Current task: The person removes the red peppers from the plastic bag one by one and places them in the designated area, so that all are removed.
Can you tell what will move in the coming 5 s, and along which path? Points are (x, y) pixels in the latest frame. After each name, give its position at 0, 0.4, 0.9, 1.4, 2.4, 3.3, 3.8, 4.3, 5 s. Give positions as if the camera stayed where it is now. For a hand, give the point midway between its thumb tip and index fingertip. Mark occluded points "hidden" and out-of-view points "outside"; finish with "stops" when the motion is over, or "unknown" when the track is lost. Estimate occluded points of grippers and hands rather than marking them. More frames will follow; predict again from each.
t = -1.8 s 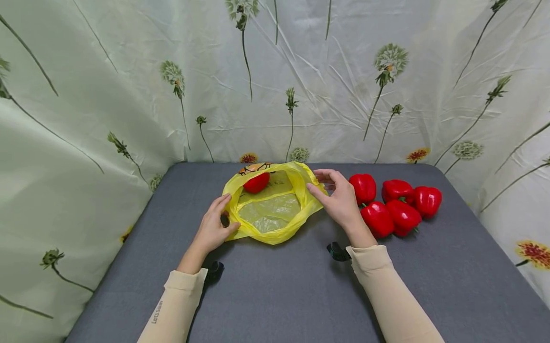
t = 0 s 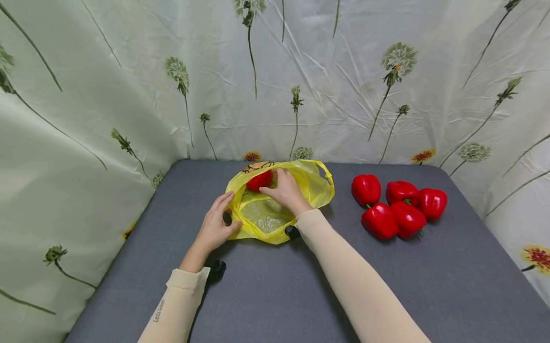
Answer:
red bell pepper: (260, 179) (259, 179) (256, 180) (253, 184) (254, 188) (258, 188) (263, 191) (269, 193) (284, 182)
right hand: (264, 180) (258, 177) (254, 179) (251, 183) (254, 186) (258, 189) (263, 194) (270, 194) (286, 184)

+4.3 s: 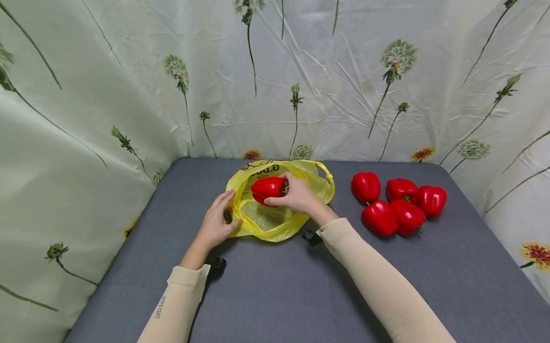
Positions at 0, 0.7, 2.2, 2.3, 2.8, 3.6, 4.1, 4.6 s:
red bell pepper: (269, 191) (284, 180) (335, 177) (338, 177) (359, 179) (395, 183) (410, 188) (424, 193)
right hand: (269, 192) (285, 182) (338, 176) (342, 177) (362, 178) (395, 185) (413, 191) (425, 197)

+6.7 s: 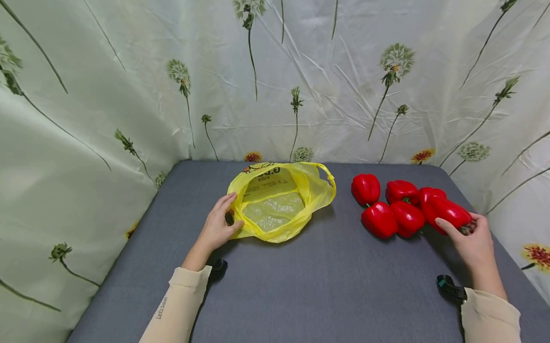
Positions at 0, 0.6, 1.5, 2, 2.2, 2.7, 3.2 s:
red bell pepper: (447, 215) (447, 218) (446, 226) (443, 228) stops
right hand: (450, 217) (455, 222) (454, 227) (451, 229) (449, 230) (448, 230) (451, 225)

